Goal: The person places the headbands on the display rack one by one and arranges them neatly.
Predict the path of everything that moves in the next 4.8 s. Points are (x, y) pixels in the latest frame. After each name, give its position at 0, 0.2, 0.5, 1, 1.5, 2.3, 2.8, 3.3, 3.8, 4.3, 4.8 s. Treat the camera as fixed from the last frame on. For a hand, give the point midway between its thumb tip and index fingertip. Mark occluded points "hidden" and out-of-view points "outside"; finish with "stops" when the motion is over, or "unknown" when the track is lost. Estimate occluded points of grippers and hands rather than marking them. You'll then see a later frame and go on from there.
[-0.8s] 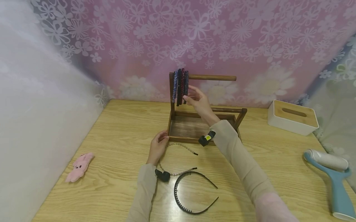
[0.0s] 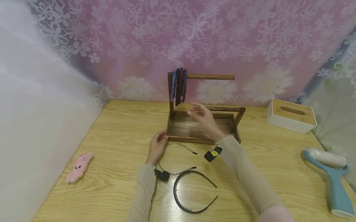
black toothed headband: (192, 192) (192, 192) (192, 192) (192, 192) (191, 190) (191, 185) (199, 168) (214, 155) (219, 146) (220, 125) (231, 95)
right hand: (193, 107) (194, 119) (195, 138) (187, 177) (185, 205) (193, 203) (200, 179) (215, 159) (221, 148) (224, 130) (234, 100)

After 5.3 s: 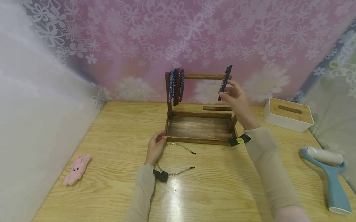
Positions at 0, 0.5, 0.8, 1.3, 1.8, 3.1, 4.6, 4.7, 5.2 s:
black toothed headband: (225, 83) (200, 85) (192, 85) (186, 85) stops
thin gold headband: (174, 159) (174, 159) (174, 159) (174, 159) (174, 159) (175, 159) (220, 151) (223, 142) (238, 97)
right hand: (224, 86) (202, 89) (195, 90) (190, 91) (191, 102) (173, 174) (230, 151) (235, 147) (249, 108)

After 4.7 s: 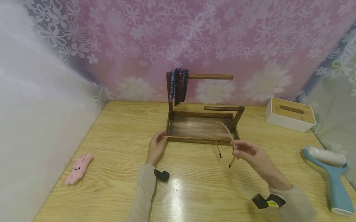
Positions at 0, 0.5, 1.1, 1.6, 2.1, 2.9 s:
thin gold headband: (225, 142) (239, 97) (229, 81) (201, 84) (189, 89) (189, 88)
right hand: (236, 147) (250, 108) (231, 88) (205, 91) (194, 95) (200, 107)

